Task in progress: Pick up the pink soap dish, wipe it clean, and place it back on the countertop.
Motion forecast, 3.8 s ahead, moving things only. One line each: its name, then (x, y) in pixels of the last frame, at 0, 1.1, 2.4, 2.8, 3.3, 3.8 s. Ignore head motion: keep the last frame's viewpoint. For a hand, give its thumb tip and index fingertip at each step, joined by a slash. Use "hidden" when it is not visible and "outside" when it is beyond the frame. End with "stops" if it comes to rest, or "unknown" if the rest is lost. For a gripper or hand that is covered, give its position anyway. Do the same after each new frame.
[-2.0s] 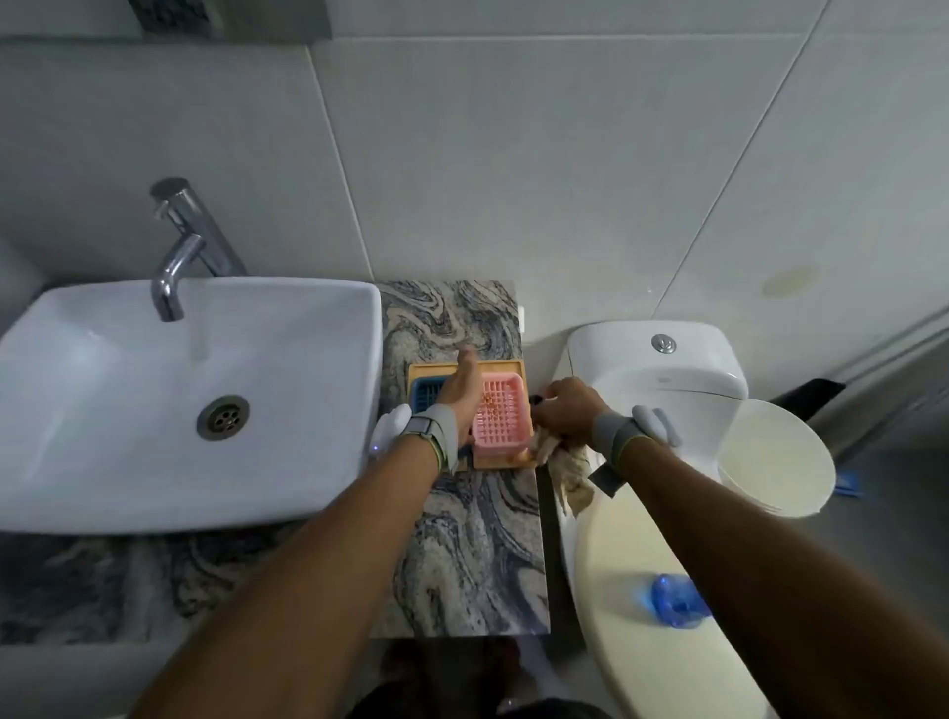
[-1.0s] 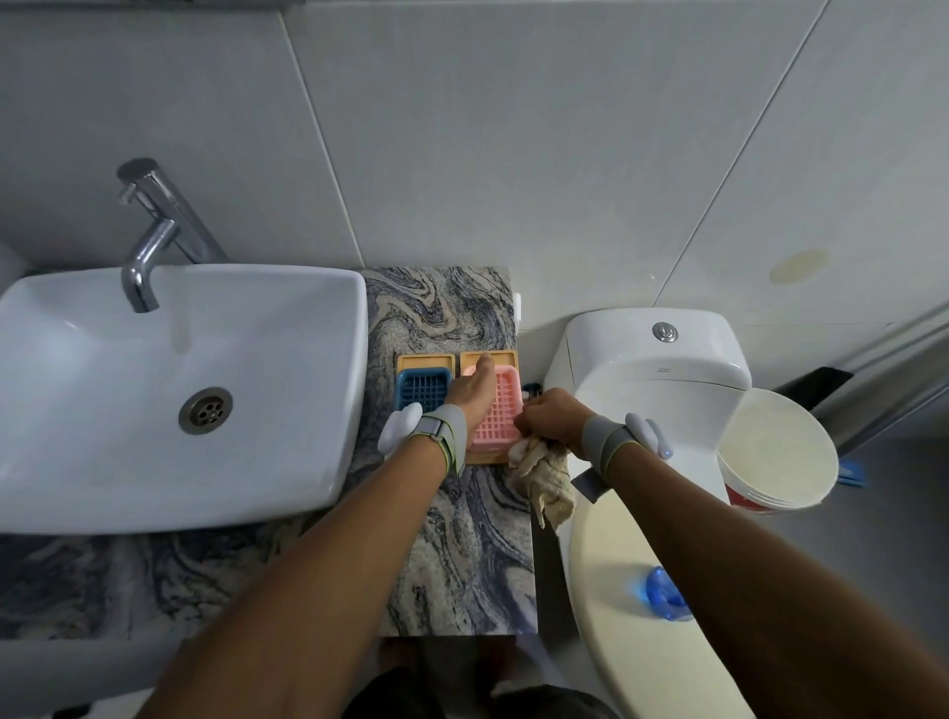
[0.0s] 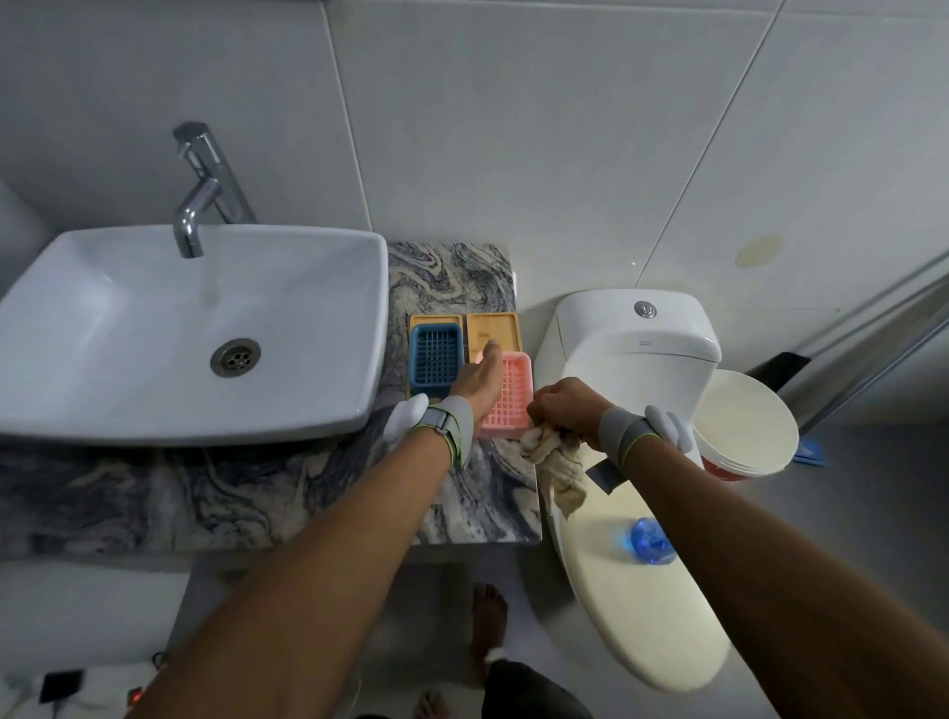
pink soap dish grid insert: (507, 393) (499, 478) (501, 475) (506, 424) (508, 322) (483, 305)
pink soap dish base tray: (507, 402) (487, 545) (475, 574) stops
beige cleaning cloth: (556, 461) (548, 555) (553, 563) (571, 507) (535, 326) (497, 313)
left hand: (493, 337)/(510, 386) (470, 430)/(506, 476) (480, 481)/(487, 471) (480, 456)/(476, 413) (500, 362)/(495, 328) (484, 342)/(489, 311)
right hand: (534, 414)/(528, 419) (524, 497)/(519, 503) (533, 503)/(528, 506) (539, 451)/(556, 423) (527, 285)/(553, 258) (498, 306)/(492, 276)

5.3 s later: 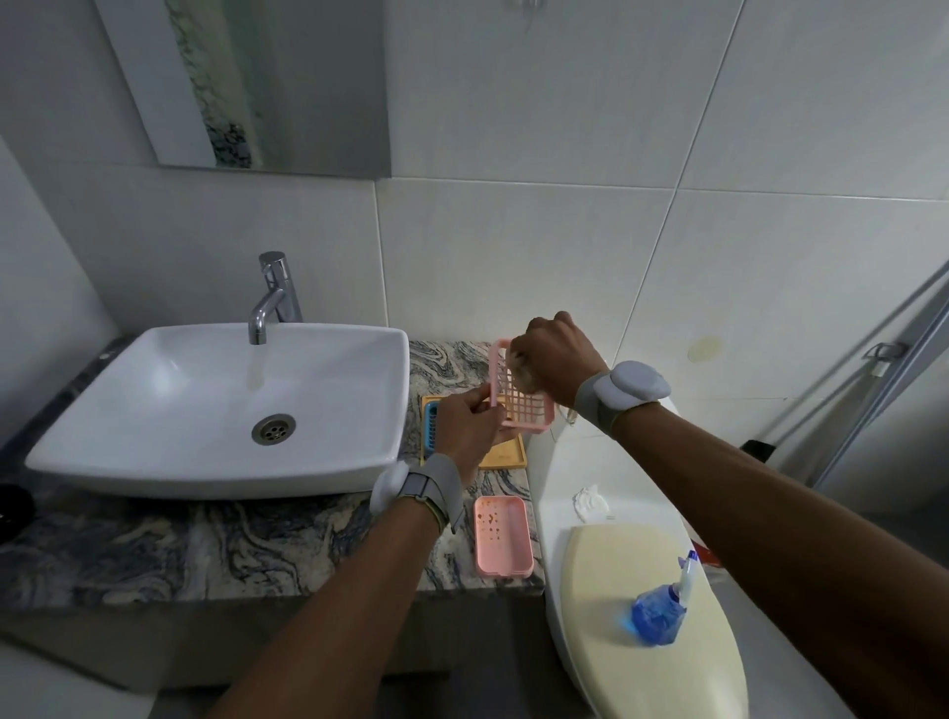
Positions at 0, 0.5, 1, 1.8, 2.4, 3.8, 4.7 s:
pink soap dish grid insert: (519, 391) (492, 379) (482, 379) (456, 374) (462, 391) (440, 519) (440, 533)
beige cleaning cloth: (522, 372) (514, 412) (535, 346) (486, 410) (490, 413) (515, 513) (517, 512)
left hand: (505, 413)/(503, 388) (481, 408)/(480, 386) (480, 415)/(489, 410) (462, 426)/(464, 409) (468, 444)/(473, 427) (416, 541)/(419, 547) (411, 555)/(405, 549)
right hand: (524, 360)/(519, 356) (507, 392)/(495, 394) (549, 324)/(529, 307) (486, 394)/(470, 382) (486, 382)/(474, 373) (510, 491)/(503, 476) (513, 487)/(508, 474)

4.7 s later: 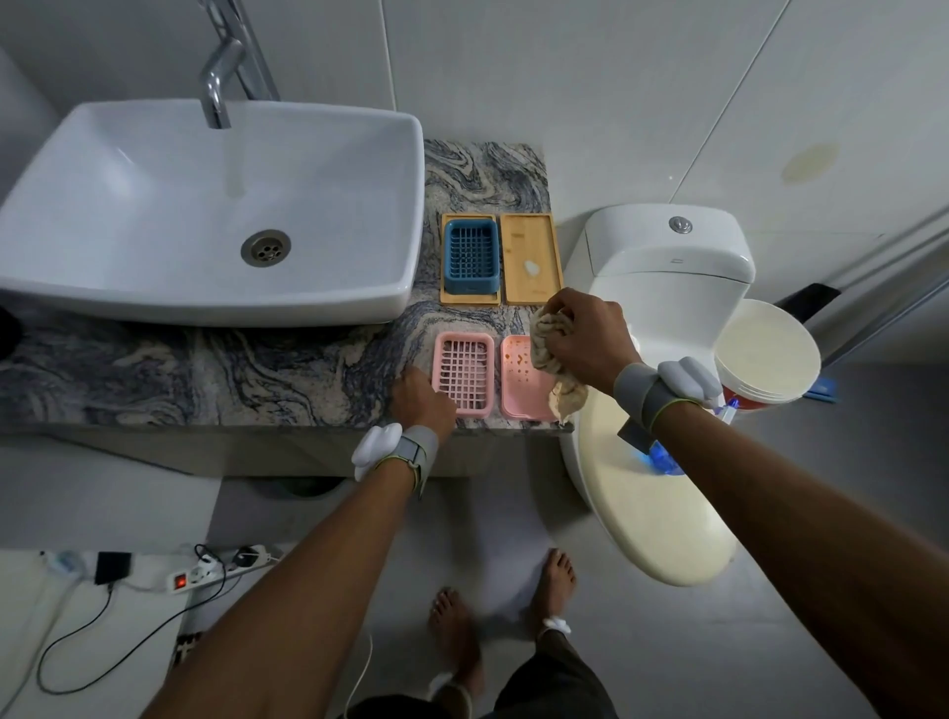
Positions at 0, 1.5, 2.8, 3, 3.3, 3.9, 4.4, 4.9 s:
beige cleaning cloth: (555, 357) (517, 367) (516, 358) (518, 362) (520, 385) (519, 377) (529, 378) (517, 382)
left hand: (431, 395)/(425, 387) (525, 417)/(507, 303) (524, 416)/(507, 307) (523, 417)/(508, 306) (516, 407)/(506, 307) (522, 419)/(506, 311) stops
right hand: (552, 330)/(547, 314) (519, 378)/(508, 354) (511, 377)/(524, 360) (522, 375)/(527, 375) (523, 404)/(520, 378) (514, 388)/(517, 374) (532, 367)/(529, 362) (521, 381)/(523, 376)

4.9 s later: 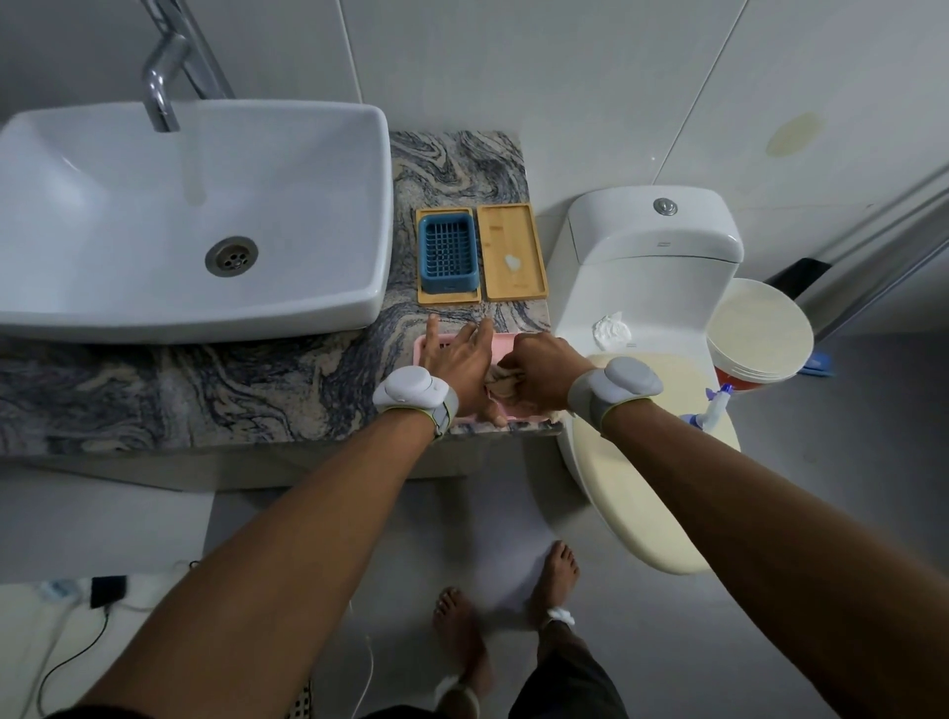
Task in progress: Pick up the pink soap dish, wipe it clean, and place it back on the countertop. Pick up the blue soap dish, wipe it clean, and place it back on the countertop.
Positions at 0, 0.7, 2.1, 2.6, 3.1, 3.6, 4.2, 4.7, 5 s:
blue soap dish grid insert: (448, 249) (448, 249) (450, 230) (451, 231) (455, 221) (479, 228) (460, 301) (400, 371) (345, 386)
blue soap dish base tray: (448, 264) (448, 264) (452, 233) (454, 227) (459, 214) (480, 223) (445, 312) (362, 401) (290, 421)
beige cleaning cloth: (501, 383) (551, 335) (491, 292) (495, 291) (501, 289) (522, 300) (505, 391) (445, 463) (391, 476)
left hand: (508, 419)/(486, 315) (516, 385)/(465, 297) (440, 220)/(433, 244) (429, 218)/(421, 243) (433, 209)/(424, 230) (452, 219)/(442, 238) (434, 296)/(431, 314) (372, 370)/(374, 373) (316, 384)/(321, 380)
right hand: (505, 381)/(507, 375) (544, 333)/(550, 328) (478, 266)/(481, 268) (469, 268)/(479, 271) (477, 263)/(483, 268) (496, 265)/(508, 282) (476, 353)/(488, 359) (413, 422)/(430, 425) (359, 437)/(369, 443)

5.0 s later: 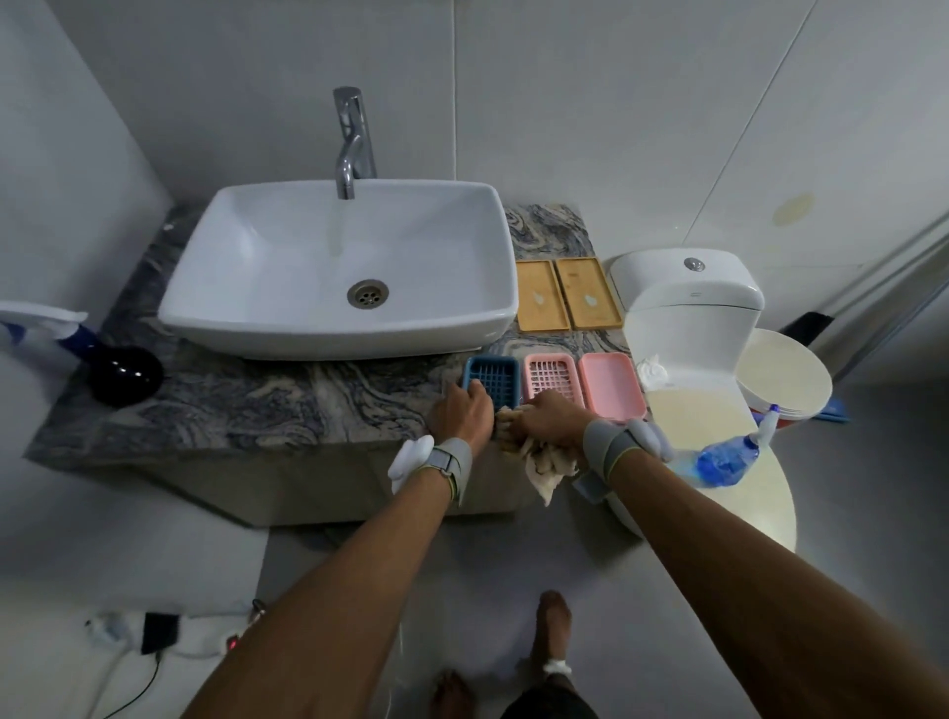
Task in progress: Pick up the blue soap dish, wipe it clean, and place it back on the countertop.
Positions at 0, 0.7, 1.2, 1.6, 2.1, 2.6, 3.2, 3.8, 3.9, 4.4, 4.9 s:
blue soap dish grid insert: (492, 384) (461, 385) (462, 384) (461, 383) (480, 388) (488, 305) (496, 261) (508, 250) (508, 250) (488, 256) (511, 259)
blue soap dish base tray: (492, 390) (459, 388) (462, 388) (461, 407) stops
beige cleaning cloth: (537, 454) (505, 446) (505, 442) (513, 447) (542, 452) (552, 339) (491, 231) (510, 223) (503, 218) (498, 282) (517, 221)
left hand: (471, 381)/(462, 384) (439, 390)/(440, 407) (441, 388)/(440, 405) (437, 409)/(436, 412) (460, 417)/(446, 384) (477, 346)/(457, 300) (487, 296)/(466, 250) (494, 292)/(471, 243) (492, 290)/(471, 242) (470, 305)/(449, 256) (491, 293)/(473, 248)
right hand: (510, 422)/(516, 428) (484, 414)/(484, 414) (483, 414)/(486, 414) (491, 418)/(490, 417) (518, 425)/(511, 412) (529, 316)/(546, 293) (500, 242)/(496, 223) (528, 242)/(515, 207) (526, 232)/(508, 206) (514, 300)/(482, 276) (534, 246)/(527, 214)

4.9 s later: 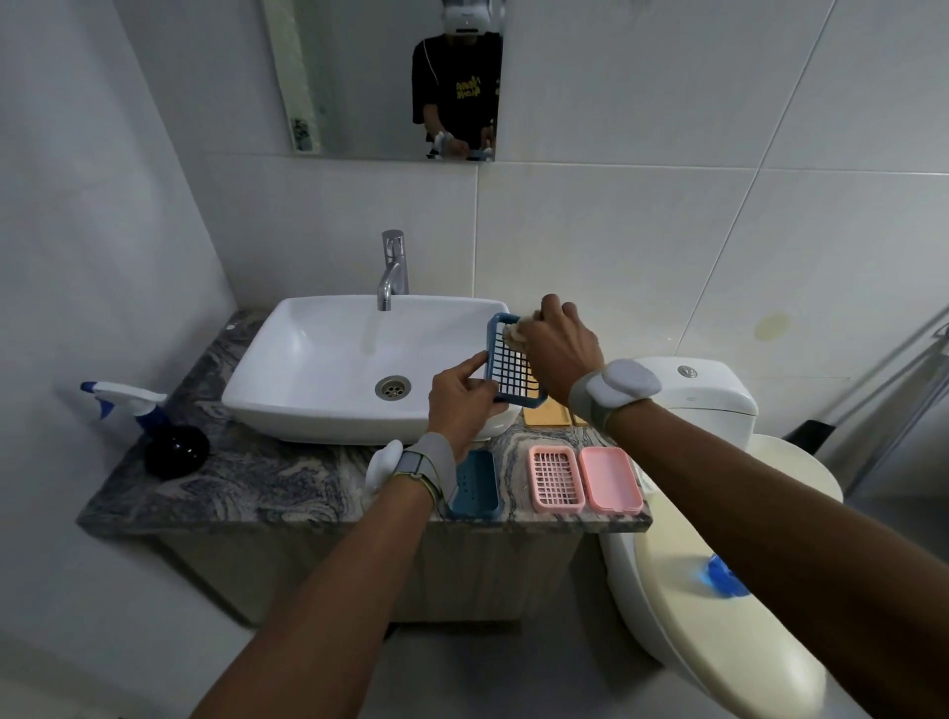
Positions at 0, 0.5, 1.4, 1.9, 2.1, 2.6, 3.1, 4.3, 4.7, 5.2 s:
blue soap dish grid insert: (515, 362) (491, 361) (479, 379) (474, 377) (460, 377) (452, 379) (453, 390) (416, 473) (418, 479) (412, 480)
beige cleaning cloth: (519, 334) (491, 386) (499, 368) (505, 367) (483, 373) (486, 389) (477, 384) (497, 489) stops
left hand: (497, 388)/(485, 353) (476, 393)/(461, 362) (467, 410)/(467, 393) (471, 416)/(479, 412) (461, 423)/(471, 413) (455, 424)/(469, 417) (451, 440)/(466, 432) (396, 497)/(392, 508) (393, 500)/(391, 517) (388, 491)/(378, 505)
right hand: (532, 353)/(527, 328) (494, 396)/(482, 382) (493, 371)/(491, 359) (498, 342)/(492, 342) (469, 350)/(467, 349) (479, 383)/(478, 387) (472, 378)/(467, 382) (485, 469)/(480, 465) (482, 476)/(479, 472) (481, 476)/(480, 460)

